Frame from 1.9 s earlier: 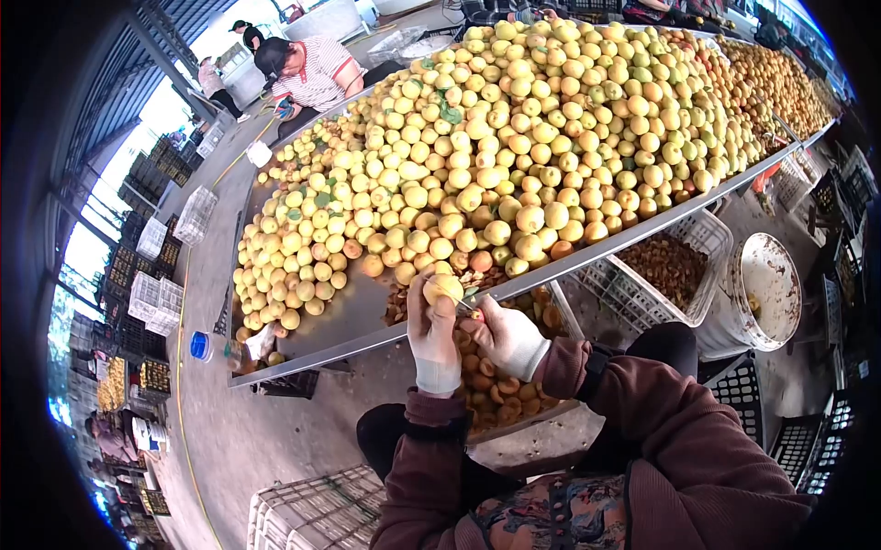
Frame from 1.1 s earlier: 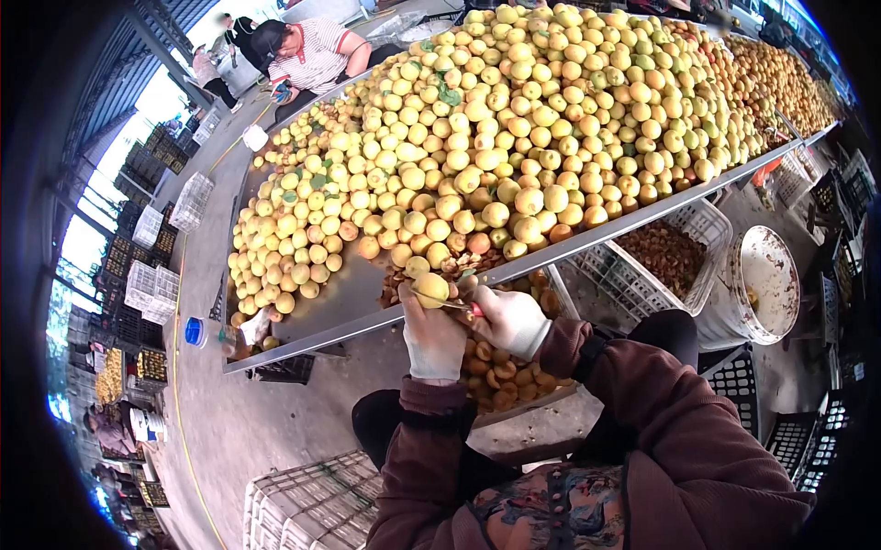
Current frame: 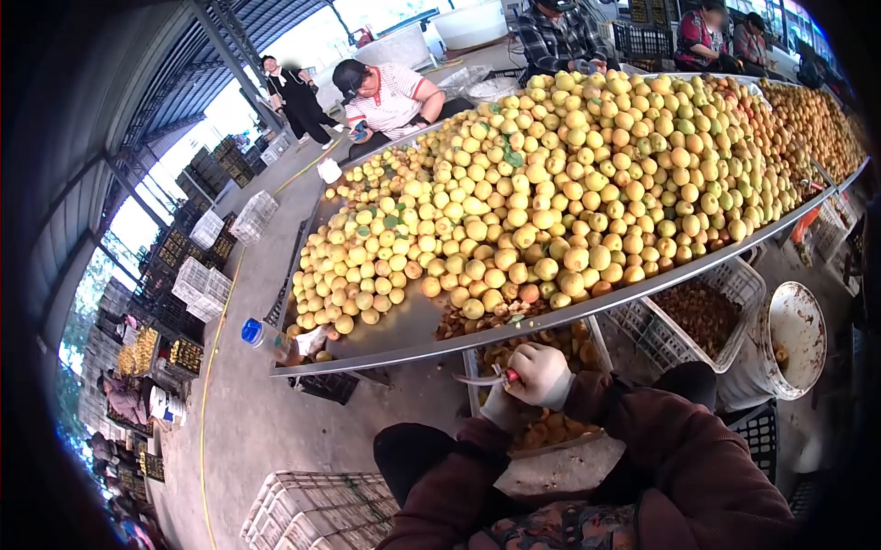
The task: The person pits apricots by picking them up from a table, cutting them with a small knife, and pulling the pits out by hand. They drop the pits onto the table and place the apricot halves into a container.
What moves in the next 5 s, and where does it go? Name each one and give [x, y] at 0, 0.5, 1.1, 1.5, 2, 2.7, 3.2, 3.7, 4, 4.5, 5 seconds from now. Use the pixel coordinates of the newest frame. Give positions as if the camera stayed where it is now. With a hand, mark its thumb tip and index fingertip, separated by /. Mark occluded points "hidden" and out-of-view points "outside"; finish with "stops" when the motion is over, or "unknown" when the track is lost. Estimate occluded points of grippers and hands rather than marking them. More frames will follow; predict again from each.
small knife with red handle: [501, 378] [559, 300] [532, 316] [576, 284] [575, 280] [567, 267] [533, 316] [554, 292] [536, 262] [540, 272] [451, 348]
yellow apricot: [509, 389] [543, 339] [522, 359] [535, 356] [528, 355] [512, 339] [507, 332] [498, 336] hidden hidden hidden
left hand: [503, 358]/[525, 360] [513, 350]/[506, 342] [503, 340]/[519, 345] [517, 336]/[533, 342] [513, 337]/[524, 339] [511, 350]/[503, 328] [516, 334]/[515, 323] [515, 337]/[509, 327] [545, 366]/[542, 348] [475, 345]/[479, 326] [363, 376]/[363, 361]
right hand: [509, 372]/[519, 361] [544, 313]/[542, 319] [522, 326]/[522, 333] [547, 281]/[547, 301] [547, 282]/[553, 302] [543, 273]/[546, 292] [520, 327]/[533, 328] [539, 299]/[550, 303] [537, 274]/[548, 258] [530, 292]/[528, 275] [439, 360]/[440, 373]

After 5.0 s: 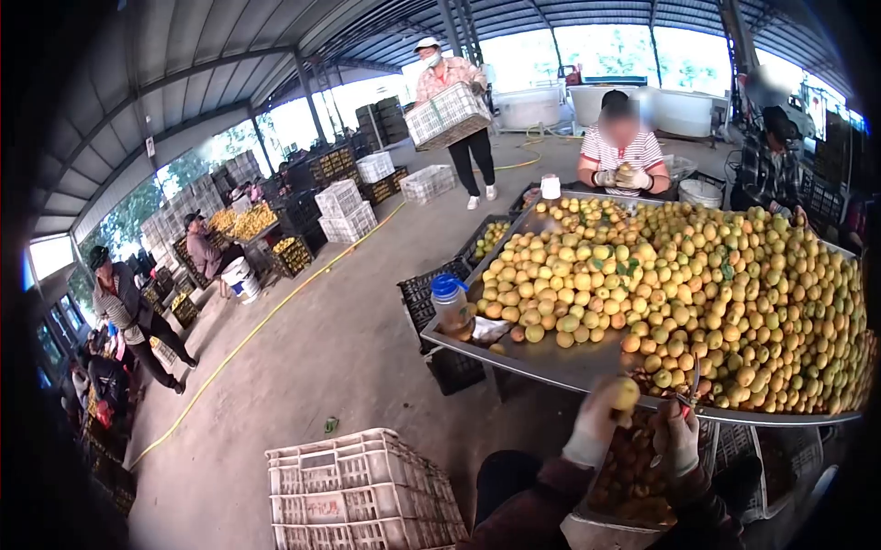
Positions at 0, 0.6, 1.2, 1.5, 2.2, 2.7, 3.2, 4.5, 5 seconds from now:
small knife with red handle: [690, 399] [686, 419] [700, 435] [699, 465] [700, 462] [689, 455] [704, 440] [699, 437] [723, 427]
yellow apricot: [624, 395] [122, 424] [300, 446] [585, 455] [679, 473] [671, 463] [702, 419] [709, 412] [696, 422]
left hand: [618, 393]/[620, 379] [109, 431]/[117, 414] [261, 450]/[289, 421] [547, 452]/[601, 435] [681, 484]/[684, 454] [680, 469]/[678, 455] [696, 420]/[703, 404] [709, 409]/[710, 405] [697, 420]/[701, 416]
right hand: [677, 405]/[665, 416] [683, 420]/[671, 431] [699, 447]/[682, 450] [703, 482]/[676, 486] [692, 480]/[682, 477] [682, 467]/[674, 458] [698, 452]/[697, 453] [694, 445]/[701, 439] [712, 438]/[717, 438]

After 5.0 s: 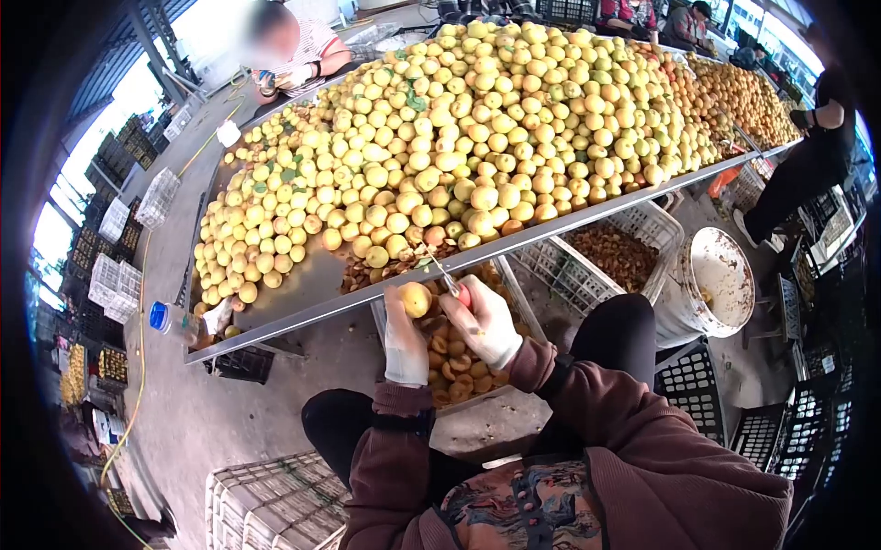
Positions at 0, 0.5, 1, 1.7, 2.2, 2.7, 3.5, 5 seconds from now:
small knife with red handle: [453, 287] [452, 266] [494, 251] [459, 266] [480, 256] [543, 233] [516, 233] [508, 241]
yellow apricot: [413, 300] [438, 287] [443, 311] [459, 298] [460, 292] [486, 299] [466, 309] hidden
left hand: [407, 300]/[419, 287] [429, 288]/[436, 285] [437, 306]/[445, 300] [447, 288]/[459, 288] [451, 290]/[448, 273] [470, 284]/[483, 285] [473, 301]/[474, 292] [452, 291]/[453, 285]
right hand: [443, 309]/[457, 303] [441, 279]/[450, 285] [484, 258]/[477, 269] [459, 284]/[468, 280] [471, 267]/[470, 268] [515, 226]/[518, 246] [490, 231]/[490, 246] [503, 218]/[483, 247]

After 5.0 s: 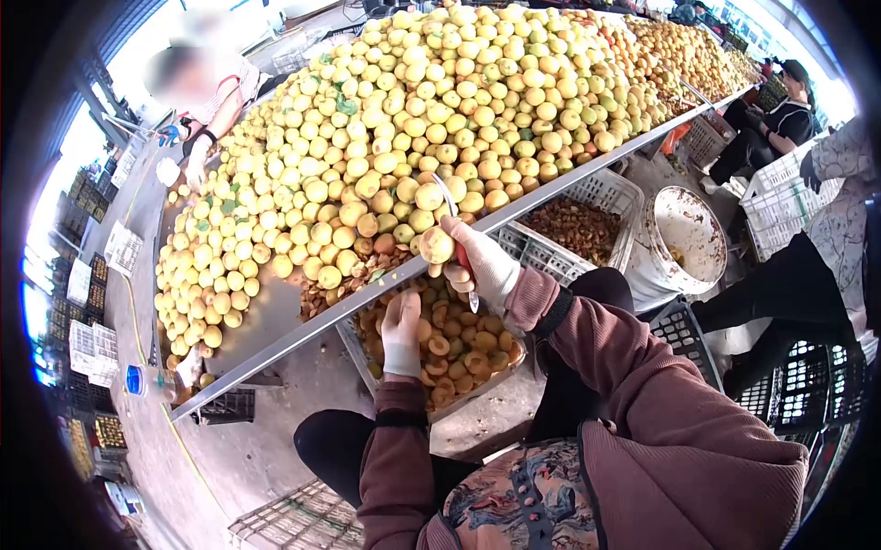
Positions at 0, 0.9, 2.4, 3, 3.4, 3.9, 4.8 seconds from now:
small knife with red handle: [458, 241] [410, 280] [409, 306] [407, 311] [405, 309] [407, 275] [412, 283]
yellow apricot: [436, 246] [393, 290] [384, 288] [380, 295] [386, 295] [406, 290] [418, 319]
left hand: [411, 301]/[411, 293] [414, 306]/[398, 287] [379, 292]/[381, 278] [363, 289]/[384, 281] [363, 291]/[396, 288] [399, 300]/[395, 282] [438, 299]/[445, 288]
right hand: [450, 217]/[433, 252] [410, 297]/[411, 308] [402, 318]/[412, 311] [403, 324]/[415, 313] [402, 324]/[412, 305] [409, 293]/[425, 285] [421, 299]/[429, 297]

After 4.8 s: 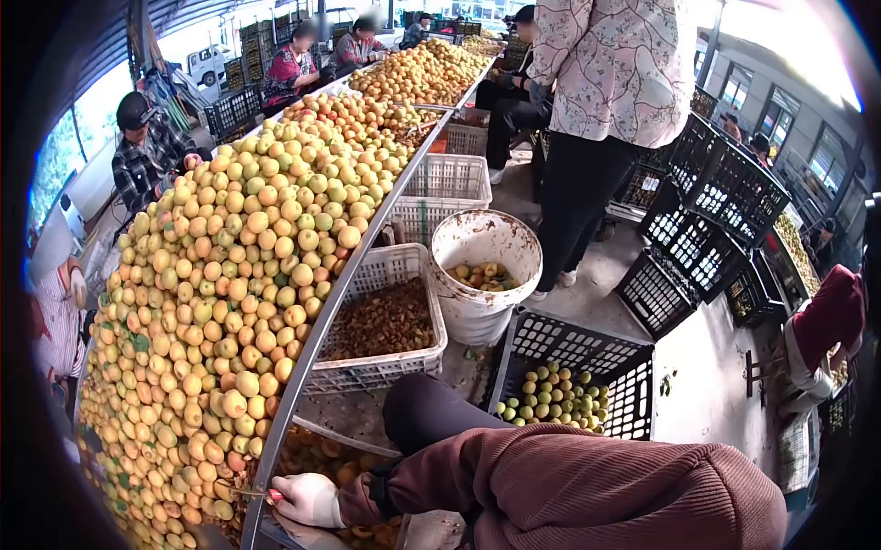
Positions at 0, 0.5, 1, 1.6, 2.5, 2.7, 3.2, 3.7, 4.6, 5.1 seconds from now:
small knife with red handle: [264, 495] [268, 474] [266, 499] [257, 465] [259, 449] [252, 458] [250, 470] [285, 514] [286, 500] [265, 459]
yellow apricot: [293, 515] [309, 520] [298, 521] [302, 514] [303, 513] [308, 516] [310, 524] [290, 521] [287, 525] hidden
left hand: [293, 493]/[294, 478] [298, 514]/[306, 507] [289, 519]/[289, 508] [273, 516]/[296, 502] [309, 514]/[275, 503] [312, 515]/[293, 502] [289, 513]/[299, 514] [293, 516]/[272, 507] [282, 525]/[285, 519] [304, 514]/[308, 512]
right hand: [279, 503]/[285, 495] [276, 494]/[286, 492] [273, 508]/[283, 506] [243, 483]/[266, 497] [247, 457]/[274, 473] [243, 470]/[270, 483] [238, 484]/[265, 496] [292, 522]/[276, 505] [289, 513]/[287, 501] [266, 480]/[271, 466]

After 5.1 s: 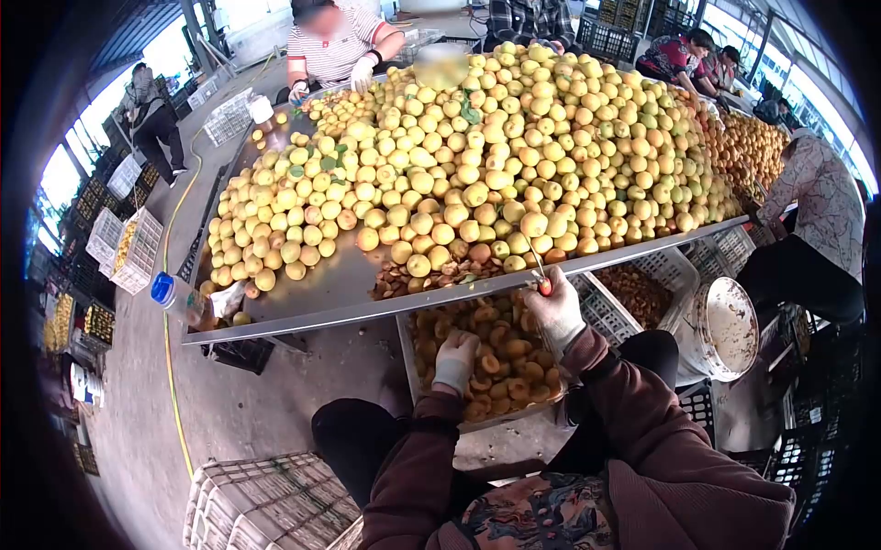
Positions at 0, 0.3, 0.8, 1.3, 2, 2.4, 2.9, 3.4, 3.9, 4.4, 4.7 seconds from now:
small knife with red handle: [542, 278] [541, 221] [533, 241] [514, 289] [507, 300] [490, 311] [491, 316] [481, 321] [477, 313] [477, 329] [483, 290]
yellow-orange apricot: hidden [530, 223] [513, 257] [466, 301] [482, 307] [468, 310] [468, 300] [467, 293] [456, 293] [412, 311] [465, 319]
left hand: [474, 336]/[475, 338] [494, 348]/[478, 335] [488, 309]/[479, 291] [485, 311]/[471, 298] [460, 309]/[484, 293] [472, 315]/[460, 299] [461, 310]/[466, 280] [469, 303]/[466, 285] [460, 303]/[454, 280] [399, 312]/[433, 307] [468, 323]/[459, 311]
right hand: [524, 290]/[537, 286] [531, 233]/[545, 215] [517, 257]/[522, 243] [512, 304]/[501, 311] [505, 316]/[493, 316] [492, 323]/[499, 316] [491, 330]/[483, 333] [480, 333]/[489, 327] [474, 327]/[474, 326] [476, 339]/[479, 326] [479, 305]/[477, 297]

